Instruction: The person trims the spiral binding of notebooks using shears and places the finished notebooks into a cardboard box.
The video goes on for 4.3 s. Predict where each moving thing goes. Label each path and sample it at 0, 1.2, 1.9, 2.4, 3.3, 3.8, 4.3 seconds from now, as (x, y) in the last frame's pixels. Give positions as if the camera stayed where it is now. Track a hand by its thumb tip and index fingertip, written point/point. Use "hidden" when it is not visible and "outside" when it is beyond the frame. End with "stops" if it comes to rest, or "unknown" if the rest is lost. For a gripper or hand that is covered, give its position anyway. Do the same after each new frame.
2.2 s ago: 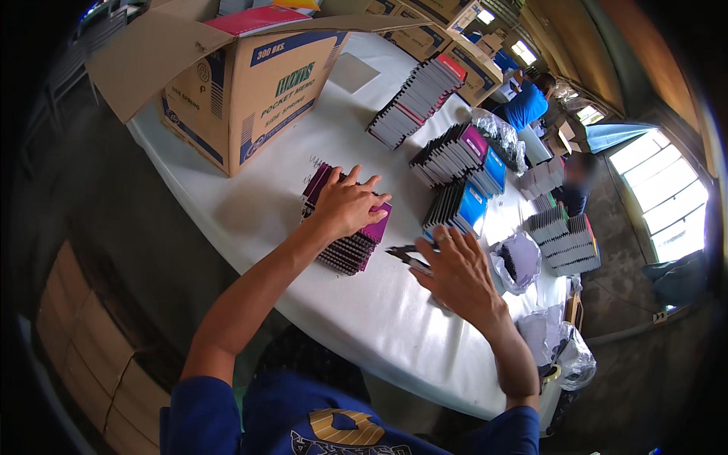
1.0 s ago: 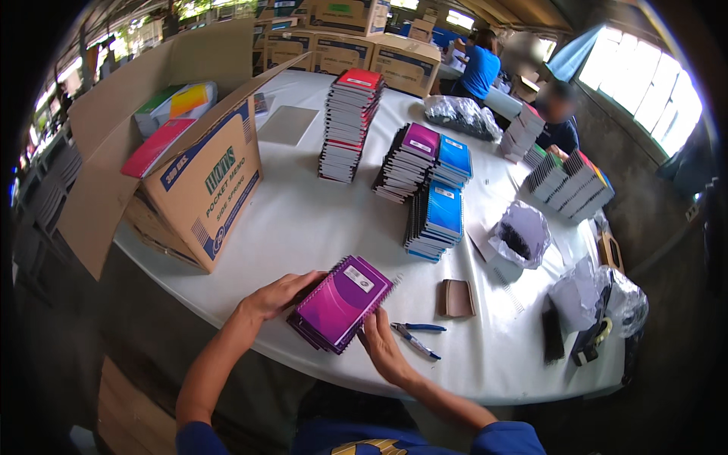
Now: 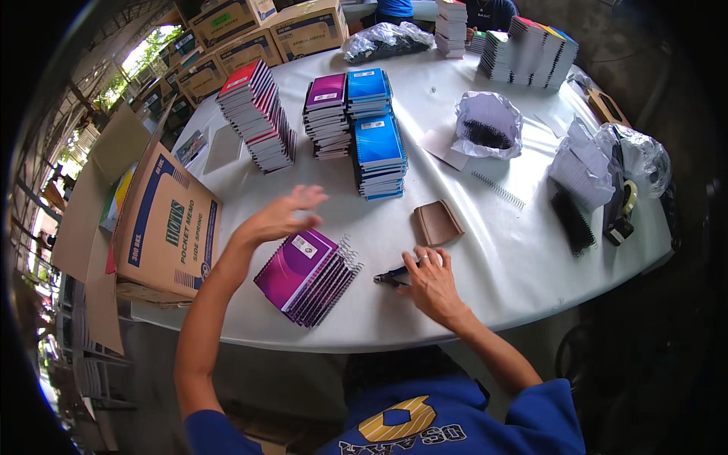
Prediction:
blue-handled cutting pliers: (395, 275) (341, 301) (345, 300) (341, 307) (349, 308) (354, 308) (358, 306)
left hand: (321, 224)/(321, 199) (339, 257)/(363, 233) (337, 256)/(365, 232) (335, 261)/(372, 240) (338, 261)/(374, 243) (341, 268)/(371, 250) (343, 266)/(375, 249)
right hand: (403, 281)/(404, 259) (354, 269)/(327, 309) (349, 270)/(329, 310) (348, 277)/(325, 318) (358, 277)/(335, 315) (361, 277)/(342, 316) (367, 274)/(348, 312)

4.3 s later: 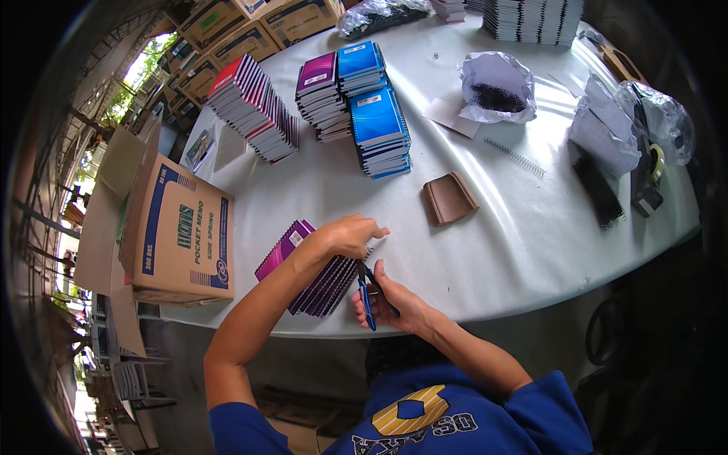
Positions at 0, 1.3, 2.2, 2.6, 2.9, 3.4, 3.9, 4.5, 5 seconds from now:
blue-handled cutting pliers: (367, 293) (373, 289) (375, 292) (375, 285) (402, 266) (463, 245) (463, 245) (463, 245) (426, 249)
left hand: (355, 250)/(389, 229) (359, 250)/(384, 223) (357, 249)/(391, 219) (357, 248)/(390, 219) (360, 249)/(394, 227) (358, 207)/(378, 165) (416, 181)/(435, 144) (386, 208)/(374, 138) (344, 305)/(286, 288)
right hand: (379, 257)/(361, 298) (378, 258)/(362, 299) (382, 258)/(363, 300) (381, 256)/(366, 293) (397, 260)/(410, 283) (369, 257)/(356, 232) (417, 236)/(403, 229) (514, 78)/(527, 69) (444, 260)/(441, 234)

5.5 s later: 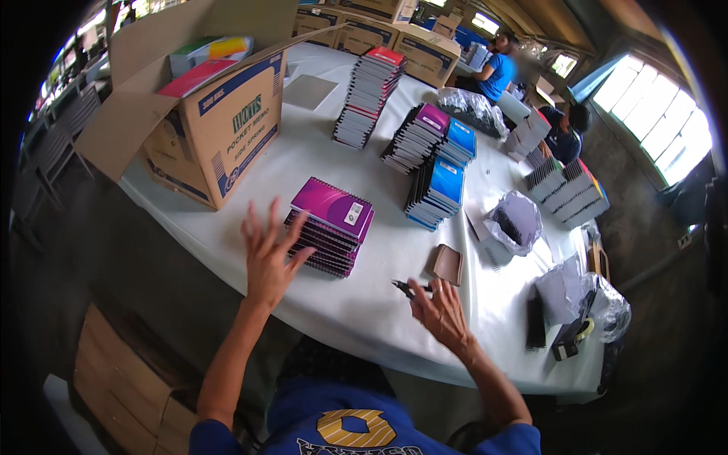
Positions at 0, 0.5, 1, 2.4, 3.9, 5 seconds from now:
blue-handled cutting pliers: (409, 289) (377, 237) (369, 243) (357, 252) (363, 246) (353, 263)
left hand: (307, 245)/(293, 205) (350, 246)/(350, 219) (352, 242)/(349, 219) (345, 253)/(353, 215) (342, 270)/(353, 213) (342, 280)/(352, 223)
right hand: (413, 304)/(413, 280) (395, 248)/(377, 228) (391, 251)/(397, 241) (391, 268)/(391, 265) (384, 262)/(368, 255) (376, 271)/(364, 264)

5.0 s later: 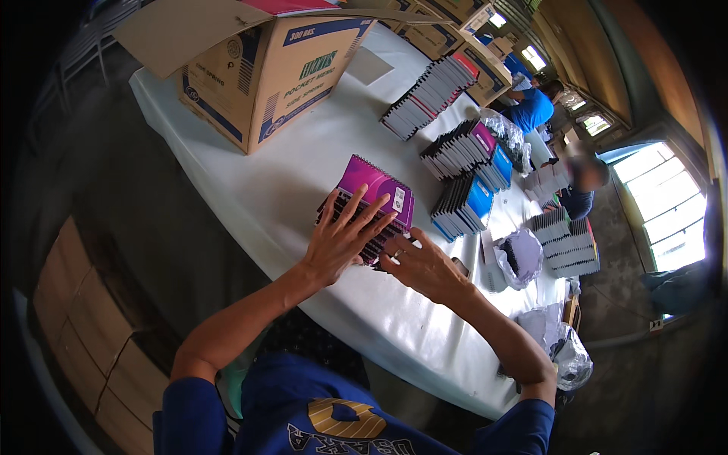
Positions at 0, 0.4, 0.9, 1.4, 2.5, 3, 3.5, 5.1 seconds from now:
stack of purple spiral notebooks: (370, 208) (369, 206) (372, 205) (370, 204) (374, 205) (365, 203) (377, 211) (437, 176)
blue-handled cutting pliers: (390, 256) (390, 253) hidden hidden (402, 277) (413, 292) stops
left hand: (361, 266)/(395, 215) (361, 263)/(393, 211) (363, 260)/(392, 211) (361, 259)/(390, 214) (364, 261)/(377, 202) (353, 213)/(318, 199) (383, 178)/(365, 179) (435, 155)/(426, 147)
right hand: (399, 267)/(392, 258) (399, 264)/(388, 255) (394, 267)/(394, 259) (391, 274)/(388, 267) (407, 285)/(414, 268) (364, 148)/(367, 166) (410, 183)/(378, 203) (490, 215)/(496, 218)

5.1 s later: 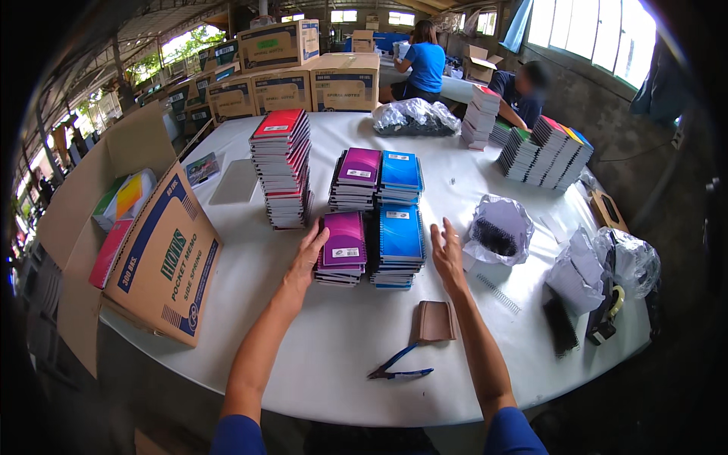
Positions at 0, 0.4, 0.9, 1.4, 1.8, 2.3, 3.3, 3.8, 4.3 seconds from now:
blue-handled cutting pliers: (398, 367) (398, 367) (380, 372) (399, 367) (405, 364) (407, 378) stops
left hand: (325, 229)/(322, 220) (308, 272)/(295, 248) (329, 290)/(305, 262) (282, 348)/(267, 325) (285, 338)/(276, 316) (273, 348)/(268, 323) (272, 351)/(267, 335) (283, 374)/(277, 355) (120, 417)/(127, 394)
right hand: (423, 232)/(437, 223) (414, 245)/(414, 240) (387, 394)/(378, 363) (408, 370)/(403, 355) (416, 365)/(409, 352) (401, 402)/(384, 389) (388, 405)/(382, 395) (406, 415)/(400, 405) (394, 398)/(383, 404)

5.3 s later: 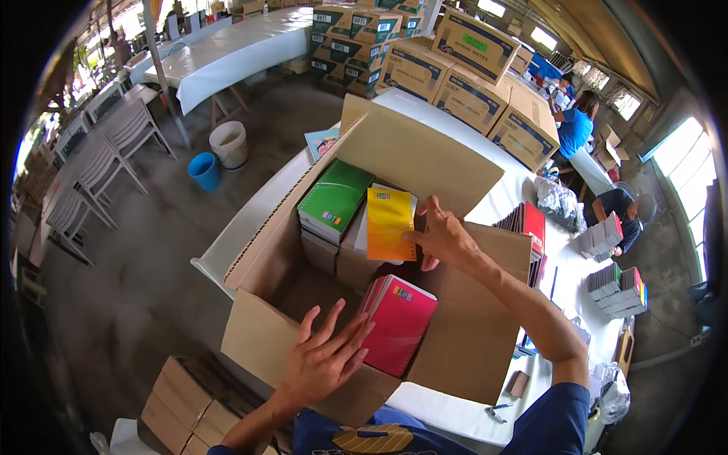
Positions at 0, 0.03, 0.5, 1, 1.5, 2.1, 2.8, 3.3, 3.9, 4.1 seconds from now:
left hand: (364, 349)/(371, 323) (366, 351)/(372, 324) (307, 314)/(312, 279) (291, 293)/(318, 270) (284, 296)/(310, 274) (286, 288)/(315, 269) (285, 296)/(318, 272) (286, 299)/(313, 273) (296, 299)/(315, 272) (296, 301)/(316, 272)
right hand: (409, 235)/(423, 215) (409, 234)/(424, 215) (390, 301)/(380, 271) (363, 319)/(378, 318) (370, 312)/(377, 314) (373, 323)/(371, 323) (391, 348)/(364, 336) (419, 344)/(369, 354) (416, 339)/(373, 351) (421, 344)/(373, 354)

